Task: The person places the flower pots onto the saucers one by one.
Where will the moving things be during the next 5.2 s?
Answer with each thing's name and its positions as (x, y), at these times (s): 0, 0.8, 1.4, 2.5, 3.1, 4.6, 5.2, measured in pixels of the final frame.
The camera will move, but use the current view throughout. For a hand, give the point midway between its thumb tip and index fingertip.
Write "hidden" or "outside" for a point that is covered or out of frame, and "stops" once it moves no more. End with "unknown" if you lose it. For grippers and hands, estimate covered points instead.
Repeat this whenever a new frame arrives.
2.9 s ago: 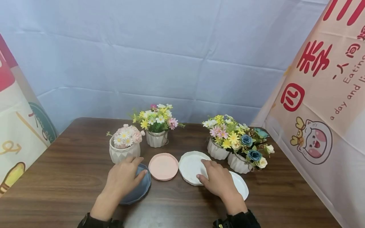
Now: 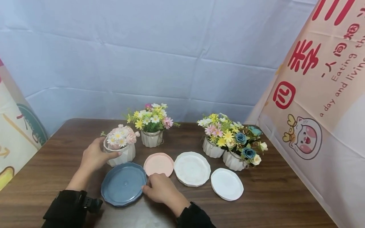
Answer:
blue saucer: (124, 184) (123, 184) (125, 184) (111, 188) stops
left hand: (117, 145) (117, 146) (118, 147) (118, 150) (121, 146) (115, 141) (112, 139)
right hand: (150, 190) (152, 190) (154, 186) (141, 187) stops

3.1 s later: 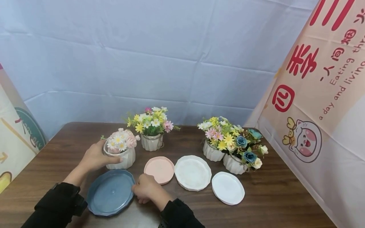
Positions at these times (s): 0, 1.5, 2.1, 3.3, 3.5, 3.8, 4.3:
white pot with pale pink roses and daisies: (120, 149) (117, 147) (115, 146) (109, 170) (110, 174) (110, 179) (111, 183)
left hand: (121, 150) (115, 145) (112, 143) (105, 169) (105, 172) (106, 177) (108, 183)

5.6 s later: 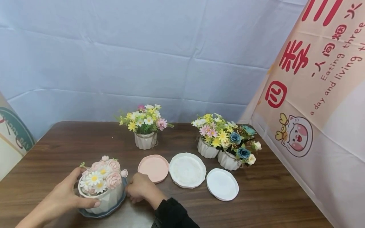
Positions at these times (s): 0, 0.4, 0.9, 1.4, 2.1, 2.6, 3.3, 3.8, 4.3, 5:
blue saucer: (103, 196) (102, 192) (100, 183) (98, 177) (98, 169) (99, 165) stops
white pot with pale pink roses and daisies: (102, 185) (101, 181) (98, 174) (97, 168) (97, 160) (98, 156) stops
left hand: (99, 183) (96, 179) (94, 171) (90, 164) (90, 156) (91, 152) (92, 149) (92, 149) (92, 150) (93, 153)
right hand: (133, 193) (132, 189) (130, 183) (129, 175) (128, 167) (128, 162) stops

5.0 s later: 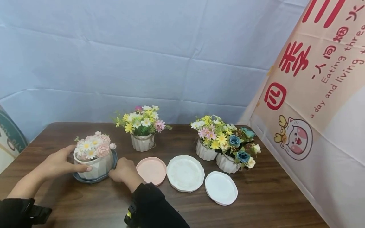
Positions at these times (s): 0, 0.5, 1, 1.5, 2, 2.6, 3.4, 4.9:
left hand: (88, 155) (81, 162) (80, 168) (81, 177) (89, 184) (104, 185) (119, 180) (138, 173)
right hand: (120, 174) (120, 177) (122, 175) (131, 172) (139, 170) (148, 165) (155, 156) (155, 142)

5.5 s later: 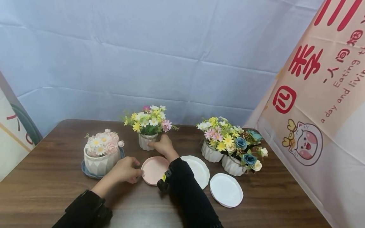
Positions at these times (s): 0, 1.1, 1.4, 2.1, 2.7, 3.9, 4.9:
pink saucer: (156, 171) (154, 167) (150, 167) (140, 172) stops
white pot with yellow, white and magenta flowers: (149, 129) (149, 128) (149, 128) (149, 128) (149, 129) (151, 124) (144, 139)
left hand: (145, 169) (145, 166) (140, 166) (129, 171) stops
right hand: (158, 138) (158, 135) (158, 136) (156, 137) (157, 140) (158, 132) (151, 145)

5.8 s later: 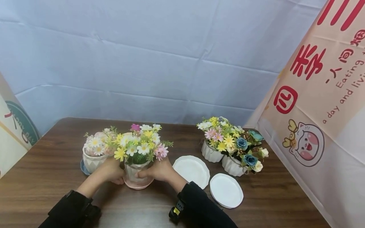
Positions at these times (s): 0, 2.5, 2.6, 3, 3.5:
pink saucer: (138, 176) hidden hidden hidden (145, 160)
white pot with yellow, white and magenta flowers: (139, 155) (141, 152) (141, 152) (143, 148) (144, 143)
right hand: (145, 160) (149, 162) (150, 161) (152, 157) (152, 155)

